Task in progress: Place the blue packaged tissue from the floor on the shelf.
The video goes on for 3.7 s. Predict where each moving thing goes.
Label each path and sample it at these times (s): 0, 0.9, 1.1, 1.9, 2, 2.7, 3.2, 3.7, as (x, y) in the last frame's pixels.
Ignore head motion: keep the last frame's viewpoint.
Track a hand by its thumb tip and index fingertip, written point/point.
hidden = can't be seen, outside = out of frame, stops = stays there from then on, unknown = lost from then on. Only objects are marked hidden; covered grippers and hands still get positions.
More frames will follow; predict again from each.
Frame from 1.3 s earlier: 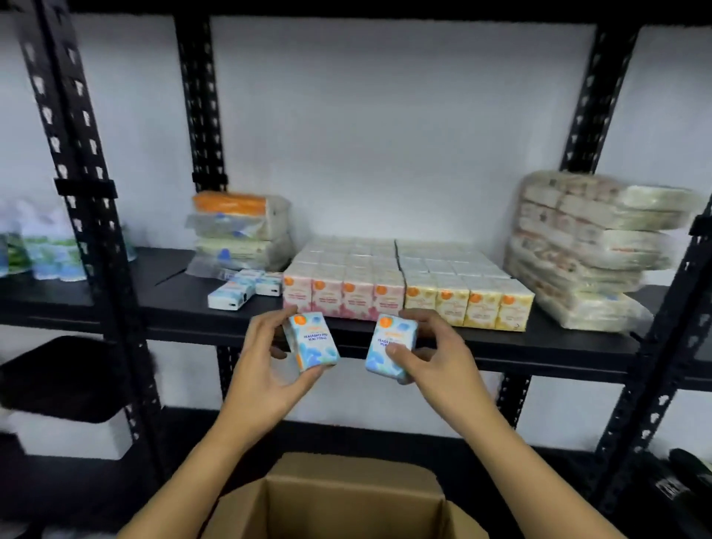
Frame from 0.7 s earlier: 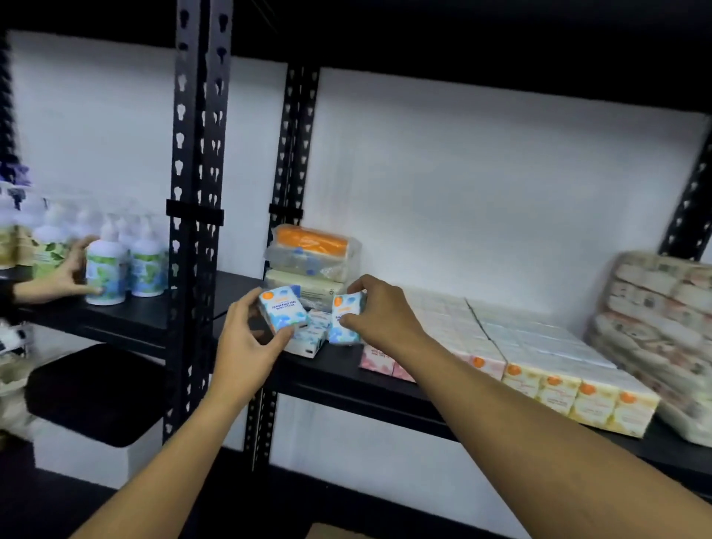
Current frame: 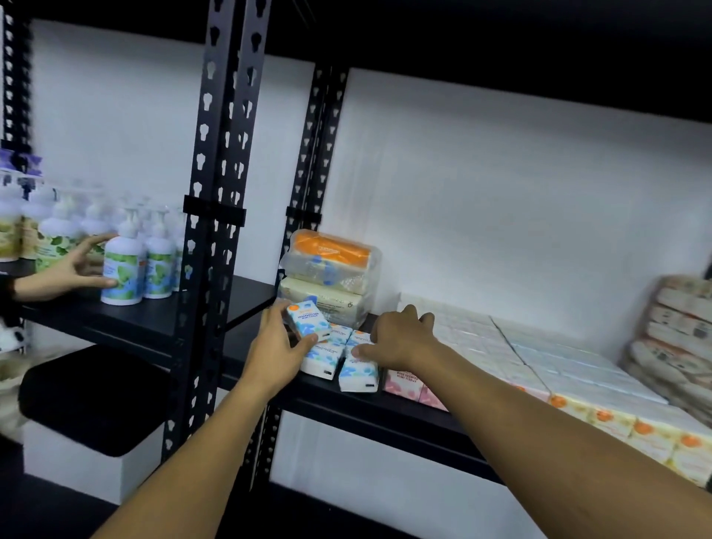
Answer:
blue pocket tissue pack: (308, 320) (307, 325) (308, 326) (331, 304) (342, 307) (350, 332) stops
left hand: (314, 333)/(293, 302) (313, 336)/(292, 308) (314, 338)/(293, 309) (331, 317)/(314, 284) (339, 319)/(328, 286) (338, 342)/(347, 316) (354, 332)/(362, 322) (354, 332)/(360, 309)
right hand: (353, 348)/(381, 348) (347, 382)/(349, 351) (347, 381)/(350, 351) (385, 320)/(384, 309) (393, 322)/(397, 311) (399, 333)/(407, 332) (399, 332)/(406, 330) (399, 332)/(407, 339)

